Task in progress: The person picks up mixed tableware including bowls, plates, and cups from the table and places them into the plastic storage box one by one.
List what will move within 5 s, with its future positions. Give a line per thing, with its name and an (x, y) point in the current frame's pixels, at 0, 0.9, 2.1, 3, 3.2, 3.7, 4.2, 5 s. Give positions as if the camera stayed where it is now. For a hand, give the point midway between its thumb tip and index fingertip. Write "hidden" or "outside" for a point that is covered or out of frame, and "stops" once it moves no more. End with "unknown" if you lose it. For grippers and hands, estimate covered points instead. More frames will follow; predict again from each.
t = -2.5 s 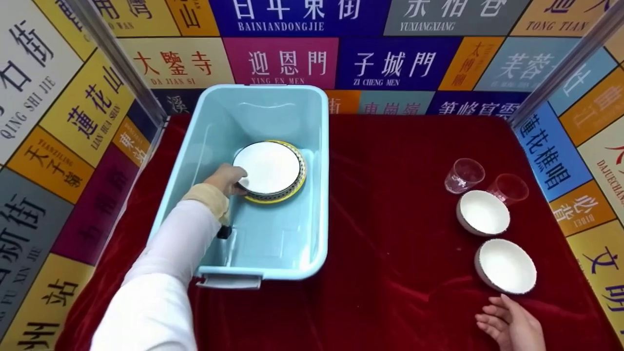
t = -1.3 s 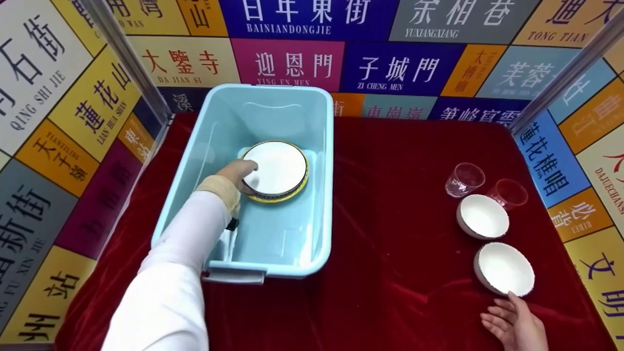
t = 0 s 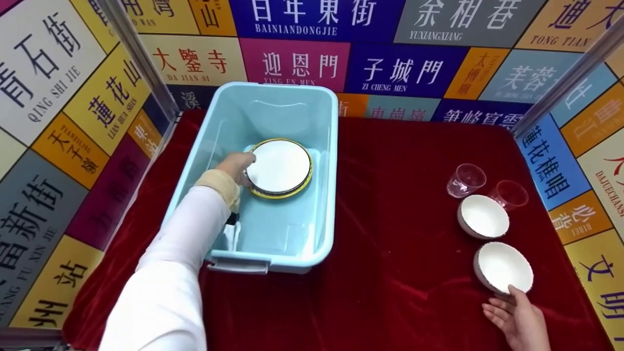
white bowl with thin dark rim: (504, 268) (505, 269) (490, 274) (472, 271) (468, 270) (462, 273) (460, 279) (446, 284)
left hand: (254, 158) (248, 156) (269, 167) (281, 159) (293, 171) (315, 194) (338, 221) (371, 256)
right hand: (507, 284) (504, 284) (495, 293) (483, 291) (480, 290) (476, 290) (476, 297) (464, 300)

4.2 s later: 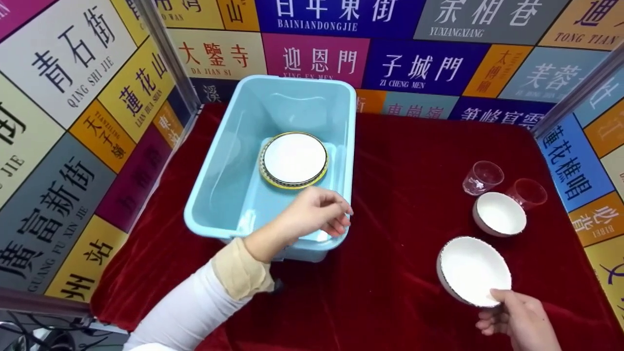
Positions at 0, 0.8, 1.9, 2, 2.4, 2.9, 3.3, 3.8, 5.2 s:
white bowl with thin dark rim: (474, 272) (459, 276) (440, 281) (439, 282) (435, 280) (430, 281) (428, 279) (423, 277) (401, 260)
left hand: (354, 208) (386, 243) (412, 257) (412, 256) (420, 262) (413, 267) (411, 265) (405, 262) (382, 246)
right hand: (489, 291) (478, 292) (462, 297) (461, 297) (457, 298) (454, 297) (455, 294) (462, 290) (468, 278)

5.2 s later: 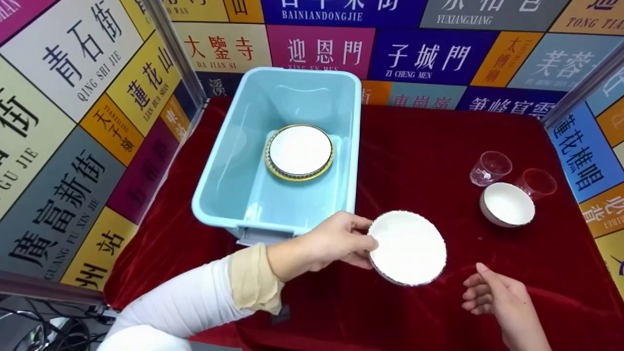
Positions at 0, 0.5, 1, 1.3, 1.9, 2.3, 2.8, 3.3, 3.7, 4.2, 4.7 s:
white bowl with thin dark rim: (407, 249) (394, 236) (381, 219) (374, 211) (344, 174) (332, 159) (313, 140) (304, 126) (301, 122) (300, 124) (302, 136)
left hand: (387, 234) (373, 222) (361, 207) (354, 201) (328, 171) (317, 158) (300, 141) (294, 128) (290, 126) (289, 127) (289, 137)
right hand: (474, 267) (478, 264) (485, 262) (488, 259) (493, 258) (496, 259) (504, 255) (506, 255) (506, 256) (506, 253) (501, 249)

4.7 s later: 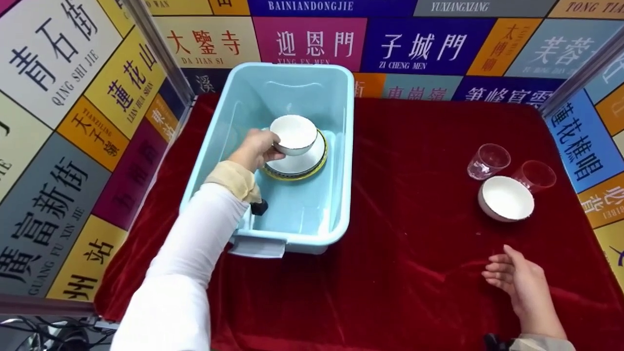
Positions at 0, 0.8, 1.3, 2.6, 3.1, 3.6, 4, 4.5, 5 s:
white bowl with thin dark rim: (293, 135) (289, 137) (289, 141) (292, 147) stops
right hand: (501, 246) (508, 242) (514, 241) (507, 237) (502, 237) (497, 231) (499, 226) (500, 218) (502, 212)

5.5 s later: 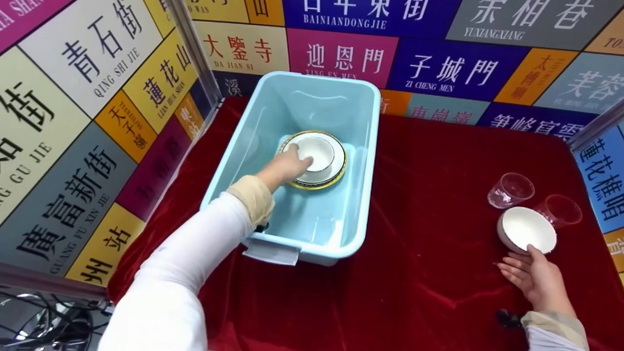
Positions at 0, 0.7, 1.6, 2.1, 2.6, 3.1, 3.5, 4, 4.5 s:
white bowl with thin dark rim: (527, 231) (526, 231) (516, 240) (512, 241) (501, 236) (491, 237) (481, 241) (474, 247) (464, 250)
left hand: (309, 146) (324, 149) (336, 143) (342, 140) (354, 145) (367, 152) (391, 170) (409, 193) (425, 216)
right hand: (522, 244) (525, 245) (524, 255) (525, 256) (519, 247) (511, 248) (502, 253) (499, 259) (488, 261)

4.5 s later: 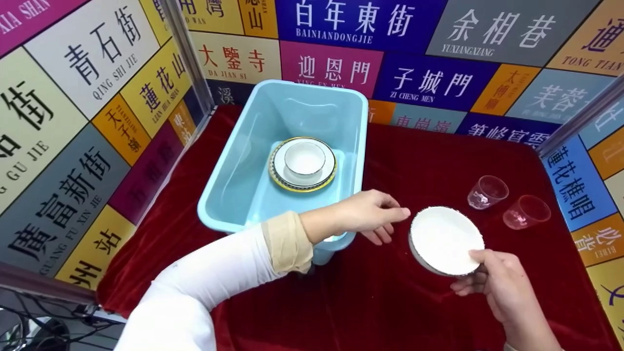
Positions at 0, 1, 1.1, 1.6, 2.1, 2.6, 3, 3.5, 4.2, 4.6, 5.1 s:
white bowl with thin dark rim: (447, 241) (431, 248) (430, 248) (429, 249) (428, 245) (425, 239) (417, 229) (414, 219) (402, 194) (393, 184) (379, 170)
left hand: (411, 209) (417, 233) (415, 233) (412, 234) (411, 230) (408, 226) (401, 218) (397, 209) (384, 184) (376, 174) (364, 162)
right hand: (468, 251) (454, 256) (453, 256) (452, 254) (451, 253) (457, 255) (455, 253) (458, 253) (477, 256) (486, 256) (487, 256)

